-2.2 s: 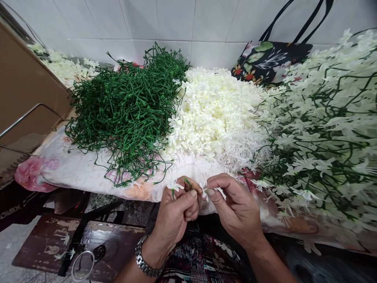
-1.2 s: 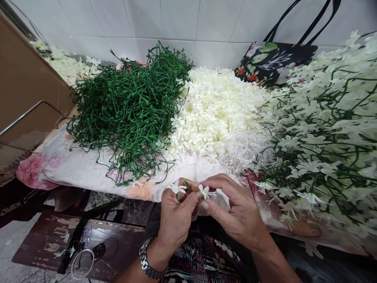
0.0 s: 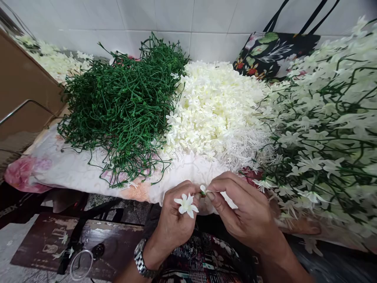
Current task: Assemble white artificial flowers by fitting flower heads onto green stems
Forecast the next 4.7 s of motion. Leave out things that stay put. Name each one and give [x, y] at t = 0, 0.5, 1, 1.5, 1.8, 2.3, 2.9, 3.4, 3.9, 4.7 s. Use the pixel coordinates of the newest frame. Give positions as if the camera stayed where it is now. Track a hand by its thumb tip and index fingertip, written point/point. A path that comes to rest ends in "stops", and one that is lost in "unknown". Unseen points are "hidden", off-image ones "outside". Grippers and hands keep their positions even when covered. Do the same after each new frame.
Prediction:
green stem with white flower: [193, 198] [194, 197] [193, 198] [191, 198] [197, 198] [198, 198] [198, 199] [191, 197] [186, 193] [212, 193]
white flower head: [204, 189] [202, 188] [200, 187] [205, 193] [207, 192] [206, 192] [205, 190] [204, 192] [206, 186] [240, 185]
left hand: [198, 194]/[198, 211] [198, 191]/[197, 208] [197, 195]/[192, 209] [198, 194]/[191, 212] [199, 198]/[194, 211] [200, 198]/[196, 210] [199, 199]/[195, 211] [199, 196]/[197, 207] [200, 195]/[193, 207] [223, 217]/[212, 178]
right hand: [212, 192]/[209, 197] [208, 188]/[205, 195] [207, 191]/[202, 197] [217, 197]/[211, 193] [214, 192]/[210, 199] [211, 191]/[210, 198] [210, 192]/[209, 199] [213, 194]/[208, 194] [206, 190]/[199, 178] [250, 184]/[249, 187]

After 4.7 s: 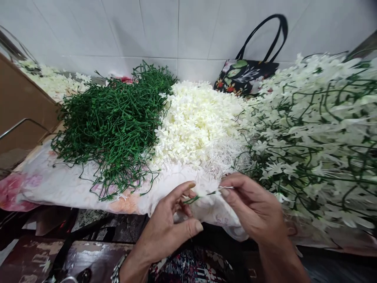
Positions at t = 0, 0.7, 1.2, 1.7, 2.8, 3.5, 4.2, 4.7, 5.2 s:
white flower head: hidden hidden hidden [182, 175] [192, 183] [181, 192] [179, 194] [189, 184] [176, 189]
branched green stem: hidden hidden hidden hidden hidden hidden hidden [156, 172] [154, 181]
left hand: [203, 221]/[196, 186] [182, 183]/[189, 182] [187, 169]/[194, 173] [184, 176]/[184, 175] [195, 179]/[193, 180] [182, 191]/[188, 193] [168, 193]/[176, 193] [152, 176]/[160, 174] [149, 178]/[148, 176]

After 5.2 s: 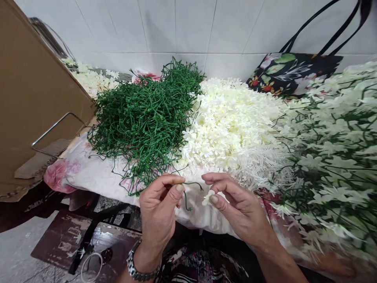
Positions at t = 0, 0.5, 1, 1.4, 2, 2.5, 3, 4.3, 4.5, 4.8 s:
white flower head: [208, 197] [213, 207] [222, 199] [215, 198] [215, 198] [216, 201] [213, 199] stops
branched green stem: [188, 187] [213, 193] [202, 202] [209, 203] [212, 201] [215, 205] [212, 203] [210, 206] stops
left hand: [184, 183]/[183, 181] [202, 199]/[221, 200] [201, 192]/[210, 196] [205, 198]/[218, 201] [205, 198]/[211, 215] [205, 202]/[212, 218] [204, 200]/[210, 216] [204, 200]/[213, 210] [204, 199]/[212, 210] [202, 199]/[209, 213]
right hand: [209, 195]/[209, 199] [219, 204]/[215, 214] [229, 198]/[229, 202] [223, 201]/[219, 205] [222, 198]/[220, 206] [222, 198]/[223, 209] [217, 198]/[218, 207] [220, 202]/[216, 208] [218, 200]/[215, 208] [215, 199]/[215, 207]

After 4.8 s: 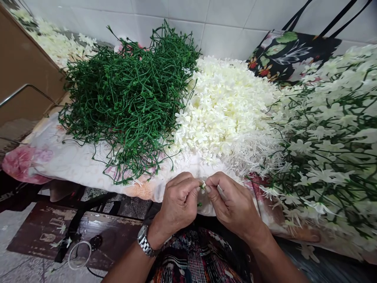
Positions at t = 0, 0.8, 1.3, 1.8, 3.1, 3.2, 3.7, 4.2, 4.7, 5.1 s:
white flower head: [204, 186] [200, 181] [205, 187] [204, 186] [197, 181] [197, 181] [202, 184] [204, 183] [205, 185] [203, 183]
branched green stem: [200, 190] [197, 186] [198, 190] [197, 189] [194, 185] [195, 185] [196, 196] [199, 187] [201, 187] [199, 186]
left hand: [195, 185]/[201, 198] [193, 181]/[196, 197] [196, 183]/[205, 192] [195, 182]/[203, 193] [189, 182]/[191, 198] [189, 182]/[191, 198] [193, 182]/[202, 191] [194, 184]/[208, 186] [196, 187]/[210, 188] [194, 182]/[203, 192]
right hand: [208, 185]/[208, 192] [205, 182]/[202, 187] [212, 190]/[207, 186] [213, 186]/[209, 188] [202, 180]/[196, 185] [203, 180]/[198, 185] [212, 183]/[208, 186] [211, 183]/[207, 187] [213, 184]/[207, 190] [210, 182]/[205, 190]

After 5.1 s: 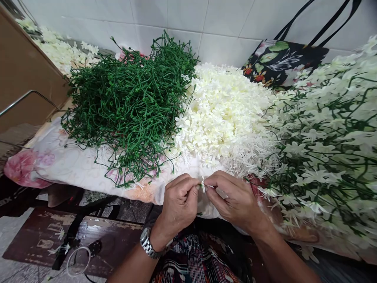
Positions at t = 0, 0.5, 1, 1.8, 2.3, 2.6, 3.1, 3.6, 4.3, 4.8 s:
white flower head: [203, 185] [198, 179] [190, 189] [174, 181] [178, 187] [179, 184] [179, 183] [176, 179] [179, 186] [186, 199]
branched green stem: [199, 188] [194, 194] [203, 195] [187, 175] [188, 183] [187, 180] [187, 180] [184, 178] [187, 182] [195, 192]
white flower head: hidden hidden hidden hidden [207, 187] [202, 184] [205, 184] [202, 181] [204, 183] [208, 187]
left hand: [195, 184]/[203, 193] [190, 179]/[197, 182] [201, 195]/[204, 195] [192, 176]/[194, 179] [199, 184]/[199, 188] [196, 181]/[197, 186] [196, 182]/[196, 186] [196, 182]/[190, 184] [197, 183]/[199, 184] [204, 189]/[209, 194]
right hand: [210, 184]/[205, 191] [223, 187]/[216, 177] [218, 196]/[207, 196] [221, 166]/[215, 172] [221, 186]/[214, 189] [233, 175]/[228, 179] [233, 185]/[224, 184] [222, 188]/[216, 192] [216, 186]/[209, 190] [217, 186]/[208, 190]

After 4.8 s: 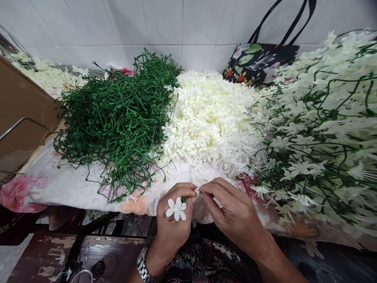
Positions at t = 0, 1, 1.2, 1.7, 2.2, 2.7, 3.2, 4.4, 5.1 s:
white flower head: [176, 208] [176, 209] [175, 208] [178, 214] [162, 199] [160, 198] [167, 207] [174, 202] [184, 209]
branched green stem: [184, 200] [185, 197] [185, 197] [186, 202] [175, 194] [172, 191] [179, 197] [189, 194] [195, 202]
white flower head: [197, 193] [198, 197] [199, 199] [200, 201] [189, 198] [188, 194] [193, 195] [207, 194] [202, 199]
left hand: [193, 195]/[198, 200] [194, 196]/[199, 199] [196, 196]/[199, 200] [194, 201]/[200, 202] [191, 198]/[189, 196] [188, 197]/[185, 194] [193, 197]/[195, 198] [194, 194]/[199, 192] [194, 200]/[204, 209]
right hand: [205, 191]/[198, 196] [206, 197]/[199, 203] [206, 197]/[200, 202] [207, 199]/[201, 204] [199, 199]/[191, 203] [195, 201]/[184, 195] [201, 198]/[193, 205] [209, 194]/[209, 201] [210, 197]/[205, 204]

